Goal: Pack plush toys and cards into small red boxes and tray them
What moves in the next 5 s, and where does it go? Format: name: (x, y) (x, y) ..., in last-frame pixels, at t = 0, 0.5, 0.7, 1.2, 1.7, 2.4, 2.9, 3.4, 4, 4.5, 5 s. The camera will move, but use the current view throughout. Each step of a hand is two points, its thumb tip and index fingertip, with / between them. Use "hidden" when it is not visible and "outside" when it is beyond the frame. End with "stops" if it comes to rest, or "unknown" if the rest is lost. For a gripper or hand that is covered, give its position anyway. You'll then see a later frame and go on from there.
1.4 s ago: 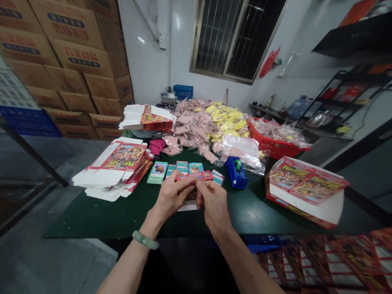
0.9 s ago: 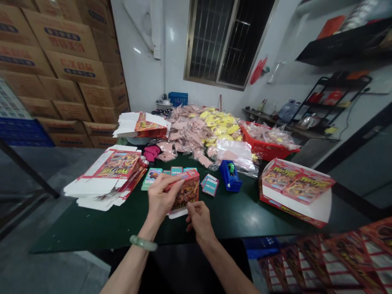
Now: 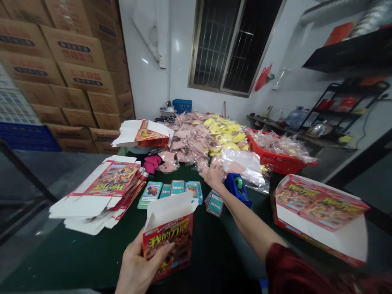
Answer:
small red printed box: (170, 241) (177, 236) (198, 243) (197, 254) (202, 241) (168, 240) (158, 246) (101, 269) (95, 266) (95, 268) (108, 260)
bagged yellow plush toy: hidden (226, 160) (233, 165) (229, 199) hidden hidden hidden hidden hidden hidden hidden
bunch of picture cards: hidden hidden hidden hidden hidden hidden hidden (206, 178) (197, 191) (195, 194) (203, 174)
left hand: (171, 242)/(163, 232) (181, 233)/(174, 222) (202, 240)/(195, 222) (199, 257)/(195, 235) (201, 254)/(194, 235) (175, 250)/(163, 242) (163, 258)/(151, 249) (112, 278)/(91, 275) (105, 275)/(89, 267) (108, 276)/(89, 264) (121, 269)/(106, 256)
right hand: (203, 172)/(210, 165) (227, 156)/(226, 160) (233, 172)/(232, 165) (233, 205)/(230, 193) (231, 227)/(227, 210) (240, 201)/(238, 196) (221, 209)/(219, 209) (207, 185)/(205, 186) (194, 202)/(195, 196) (190, 206)/(192, 204) (208, 173)/(207, 171)

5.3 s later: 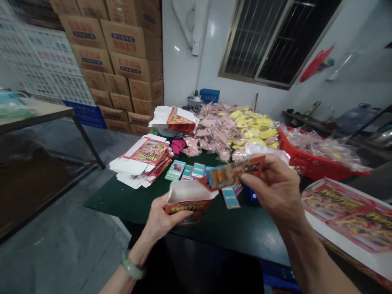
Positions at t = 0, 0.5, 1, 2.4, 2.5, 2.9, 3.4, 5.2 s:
small red printed box: (189, 205) (188, 208) (203, 210) (192, 208) (194, 207) (191, 207) (192, 207) (221, 198)
bunch of picture cards: (233, 173) (200, 192) hidden hidden hidden hidden hidden hidden
right hand: (238, 173)/(242, 161) (198, 197)/(197, 178) (208, 221)/(207, 208) (213, 219)/(211, 206) (213, 217)/(212, 207) (213, 210)/(207, 202) (210, 218)/(207, 207) (269, 190)/(268, 189)

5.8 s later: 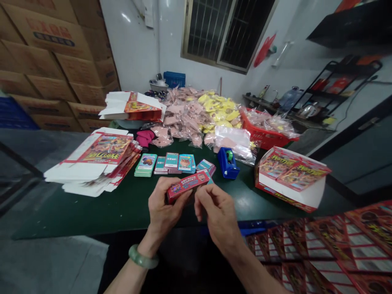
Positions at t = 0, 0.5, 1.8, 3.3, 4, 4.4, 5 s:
small red printed box: (187, 188) (189, 192) (310, 173) (306, 175) stops
small red printed box: (100, 151) (100, 151) hidden (128, 168) (177, 179) (182, 180) (179, 182)
left hand: (188, 190)/(181, 182) (188, 192)/(193, 182) (311, 168)/(319, 164) (130, 181)/(109, 164) (173, 183)/(170, 174) (164, 170)/(170, 169) (160, 173)/(167, 170)
right hand: (200, 191)/(199, 204) (183, 203)/(188, 215) (277, 196)/(277, 189) (104, 156)/(117, 165) (193, 168)/(198, 157) (201, 173)/(193, 173) (194, 178)/(192, 172)

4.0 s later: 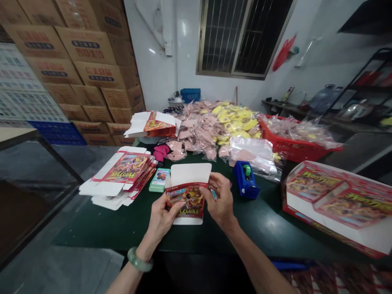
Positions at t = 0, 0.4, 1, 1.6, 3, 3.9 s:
small red printed box: (187, 198) (190, 201) (186, 204) (186, 211) stops
left hand: (184, 202)/(181, 192) (173, 190)/(179, 188) (168, 193)/(175, 190) (174, 202)/(181, 198) (181, 205)/(172, 190) (181, 206)/(173, 193)
right hand: (203, 188)/(208, 176) (211, 195)/(202, 194) (203, 201)/(201, 193) (207, 200)/(201, 197) (253, 176)/(255, 178) unknown

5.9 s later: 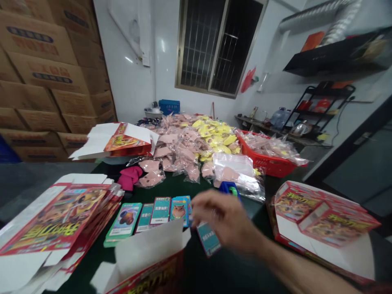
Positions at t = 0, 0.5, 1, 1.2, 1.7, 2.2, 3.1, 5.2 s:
small red printed box: hidden hidden (144, 290) outside outside outside outside hidden
bagged pink and white plush toy: hidden hidden (213, 166) (206, 210) (198, 250) (208, 273) outside hidden
right hand: (195, 202)/(189, 203) (200, 160)/(203, 159) (215, 164)/(219, 166) (213, 218)/(203, 205) (210, 262)/(205, 248) outside/(206, 272) outside outside/(220, 255)

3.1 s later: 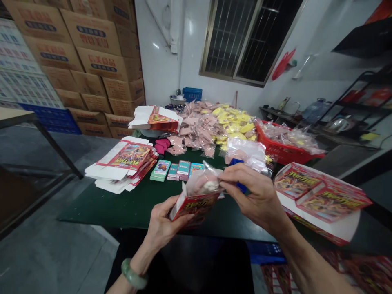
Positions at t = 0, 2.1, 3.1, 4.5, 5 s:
small red printed box: (196, 204) hidden (148, 203) (176, 206) (174, 206)
bunch of picture cards: hidden hidden (199, 167) (176, 188) (175, 192)
right hand: (224, 183)/(219, 183) (216, 220)/(221, 197) (195, 177)/(197, 171) (196, 182)/(181, 174) (191, 197)/(197, 180)

